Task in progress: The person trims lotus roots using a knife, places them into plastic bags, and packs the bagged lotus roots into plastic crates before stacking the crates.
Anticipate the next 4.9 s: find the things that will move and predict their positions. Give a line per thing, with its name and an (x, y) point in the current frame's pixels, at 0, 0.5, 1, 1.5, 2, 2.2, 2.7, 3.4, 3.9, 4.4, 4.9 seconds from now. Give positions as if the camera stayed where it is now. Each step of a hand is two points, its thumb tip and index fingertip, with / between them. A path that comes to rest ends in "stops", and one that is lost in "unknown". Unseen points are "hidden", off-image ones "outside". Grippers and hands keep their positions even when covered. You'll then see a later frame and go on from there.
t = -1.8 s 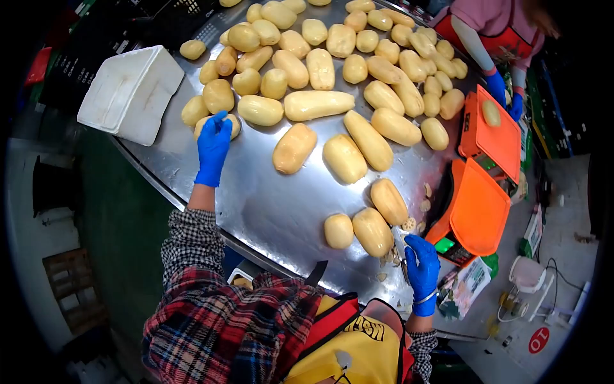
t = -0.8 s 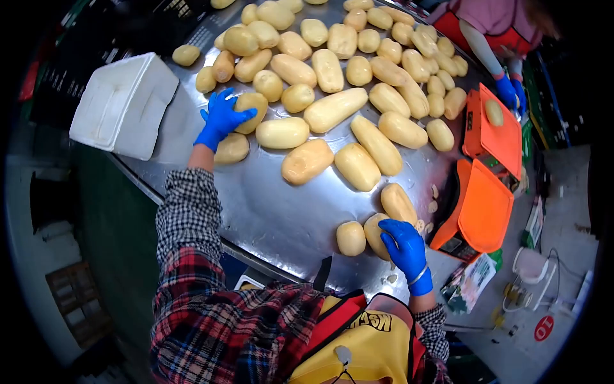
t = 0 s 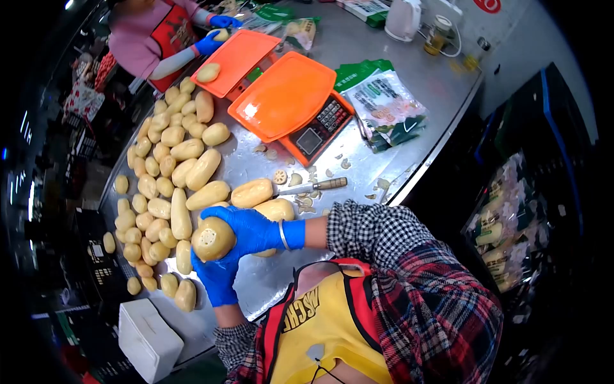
stout peeled lotus root: (213, 239) (283, 187) (447, 134) (418, 121) (420, 129) (420, 128) (373, 109) (292, 100) (272, 97) (264, 105) (253, 103)
green and clear plastic bag: (386, 108) (386, 108) (394, 98) (397, 94) (410, 90) (399, 84) (335, 67) (251, 105) (249, 98) (251, 101) (254, 109)
left hand: (218, 246)/(207, 227) (243, 200)/(247, 196) (406, 136)/(400, 131) (398, 118)/(396, 123) (413, 112)/(413, 109) (414, 113)/(412, 110) (374, 122)/(376, 116) (291, 108)/(286, 110) (297, 95)/(286, 88) (293, 117)/(281, 103) (298, 142)/(266, 120)
right hand: (221, 263)/(205, 223) (286, 209)/(287, 162) (456, 135)/(450, 126) (430, 120)/(416, 110) (426, 129)/(421, 115) (432, 117)/(413, 117) (385, 105)/(368, 103) (294, 111)/(292, 93) (292, 97)/(282, 98) (277, 109)/(270, 112) (263, 118)/(257, 116)

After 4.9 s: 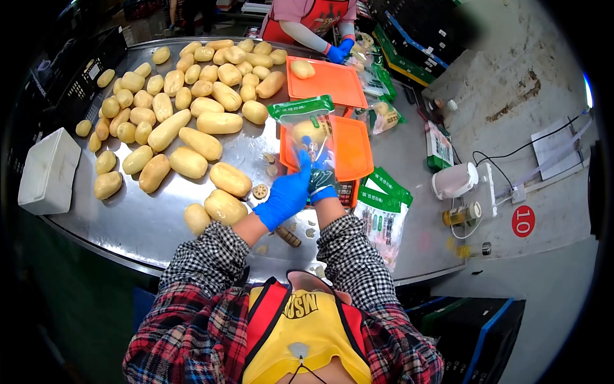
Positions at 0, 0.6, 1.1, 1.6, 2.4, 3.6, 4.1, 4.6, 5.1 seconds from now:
stout peeled lotus root: (310, 132) (306, 126) (310, 120) stops
green and clear plastic bag: (308, 139) (296, 143) (313, 147) (318, 133) (318, 133) (318, 133) (318, 133) (318, 133) (321, 142)
small oval lotus root: (127, 132) (127, 132) (127, 132) (141, 133) (244, 220) (353, 164) (354, 164) (358, 179) (335, 175)
left hand: (305, 189)/(305, 153) (310, 196)/(325, 173) (173, 159)/(164, 148) (149, 122)/(139, 121) (212, 182)/(249, 198) (291, 152)/(273, 124) (353, 161)/(325, 107) (323, 157)/(300, 126) (314, 175)/(325, 138)
right hand: (304, 150)/(301, 143) (326, 142)/(315, 135) (336, 158)/(326, 151) (306, 231)/(306, 227) (231, 232)/(253, 196) (385, 153)/(394, 143) (350, 158)/(364, 139) (380, 179)/(338, 157) (334, 176)/(335, 156)

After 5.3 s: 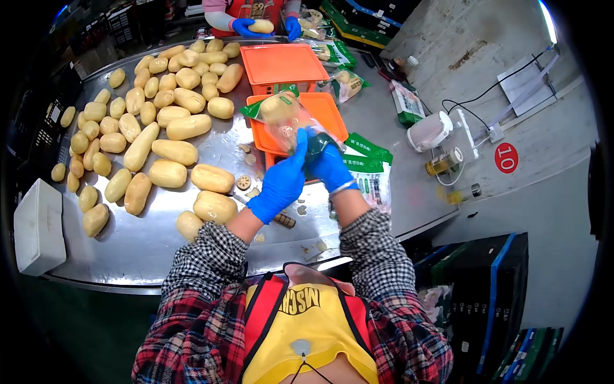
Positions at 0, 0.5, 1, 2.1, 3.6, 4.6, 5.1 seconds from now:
stout peeled lotus root: (278, 108) (322, 176) (377, 268) hidden hidden hidden hidden
green and clear plastic bag: (291, 125) (287, 117) (405, 262) outside hidden hidden hidden
small oval lotus root: (307, 137) (303, 116) (447, 320) hidden hidden hidden hidden
long thick lotus root: (77, 142) (77, 142) (77, 142) (77, 142) (77, 142) (95, 156) (175, 165)
left hand: (299, 171)/(303, 136) (285, 129)/(287, 100) (471, 291)/(478, 278) (385, 347)/(392, 351) (91, 185)/(81, 183) (75, 173)/(88, 160) (144, 173)/(173, 165)
right hand: (298, 149)/(297, 137) (304, 148)/(305, 131) (423, 305)/(450, 275) outside (246, 231)/(241, 209) (162, 185)/(165, 161) (167, 196)/(178, 141)

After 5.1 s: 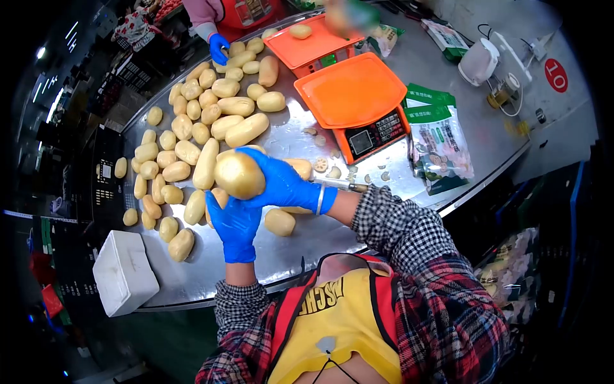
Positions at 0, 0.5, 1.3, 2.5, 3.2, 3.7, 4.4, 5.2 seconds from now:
long thick lotus root: (240, 175) (349, 80) (372, 81) (505, 178) (488, 169) (487, 185) (505, 193) (538, 213)
green and clear plastic bag: (438, 147) (438, 147) (438, 147) (434, 142) (424, 140) (451, 116) (466, 128) (518, 191)
left hand: (212, 191)/(239, 174) (232, 202)/(253, 190) (241, 197)/(253, 187) (447, 188)/(450, 166) (450, 177)/(447, 181) (467, 156)/(464, 155) (493, 183)/(498, 182) (525, 241)/(525, 241)
right hand: (241, 206)/(235, 151) (350, 95)/(349, 63) (446, 83)/(455, 68) (506, 189)/(500, 175) (488, 181)/(477, 166) (480, 192)/(475, 174) (494, 186)/(491, 177) (522, 227)/(524, 209)

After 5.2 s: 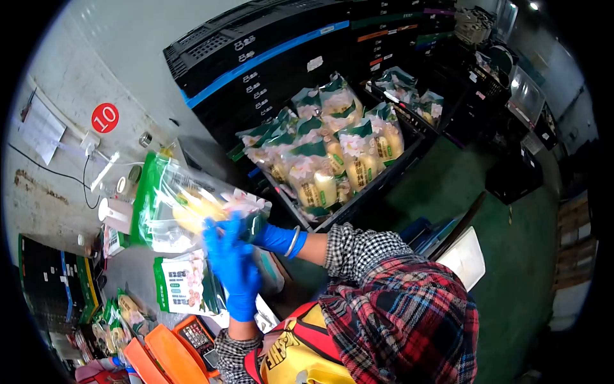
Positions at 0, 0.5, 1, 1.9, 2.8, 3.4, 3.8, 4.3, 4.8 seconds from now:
long thick lotus root: (200, 213) (300, 92) (430, 69) hidden hidden hidden hidden hidden hidden
green and clear plastic bag: (197, 206) (301, 104) (435, 76) hidden hidden hidden hidden hidden hidden
round peeled lotus root: outside outside outside outside outside outside outside outside (231, 363)
left hand: (245, 244)/(246, 245) (329, 180)/(326, 179) (240, 232)/(238, 228) (231, 304)/(223, 307) outside outside outside outside outside
right hand: (234, 211)/(211, 212) (330, 124)/(312, 110) (433, 68)/(434, 67) (314, 151)/(307, 144) (226, 378)/(224, 383) outside outside outside (226, 357)/(227, 352)

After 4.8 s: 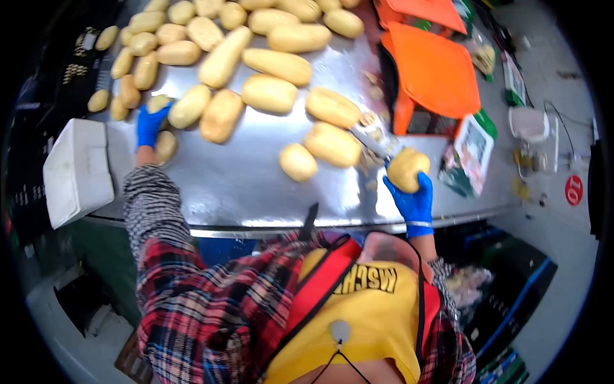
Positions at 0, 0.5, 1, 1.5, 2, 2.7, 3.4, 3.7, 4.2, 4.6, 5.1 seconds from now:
round peeled lotus root: (408, 169) (442, 87) (468, 84) (471, 92) (449, 80) (443, 74) (449, 80) (451, 81) (452, 81) (448, 76) (445, 72)
short pale lotus root: (158, 107) (284, 45) (449, 71) (447, 80) (420, 70) (207, 161) stops
small yellowish lotus root: (98, 100) (98, 100) (98, 100) (98, 100) (98, 100) (98, 100) (93, 99) (102, 85) (103, 72) (105, 61) (108, 45)
small pale lotus root: (126, 36) (126, 36) (126, 36) (126, 36) (126, 36) (126, 36) (126, 36) (126, 36) (128, 32) (136, 34) (177, 10)
oblong pale lotus root: (144, 23) (144, 23) (144, 23) (144, 23) (144, 23) (144, 23) (144, 23) (144, 23) (144, 23) (150, 21) outside
left hand: (169, 105)/(165, 102) (306, 57)/(291, 29) (451, 85)/(429, 40) (382, 23)/outside (424, 88)/(422, 41) (209, 175)/(185, 138) (94, 89)/(78, 100) (95, 76)/(96, 77) (130, 24)/(124, 31) (135, 29)/(129, 32) (177, 16)/(173, 2)
right hand: (421, 173)/(405, 156) (426, 100)/(454, 66) (450, 90)/(471, 66) (493, 102)/(503, 82) (440, 94)/(456, 59) (442, 88)/(447, 55) (444, 94)/(452, 58) (445, 94)/(455, 59) (444, 91)/(456, 57) (445, 86)/(455, 51) (440, 82)/(453, 47)

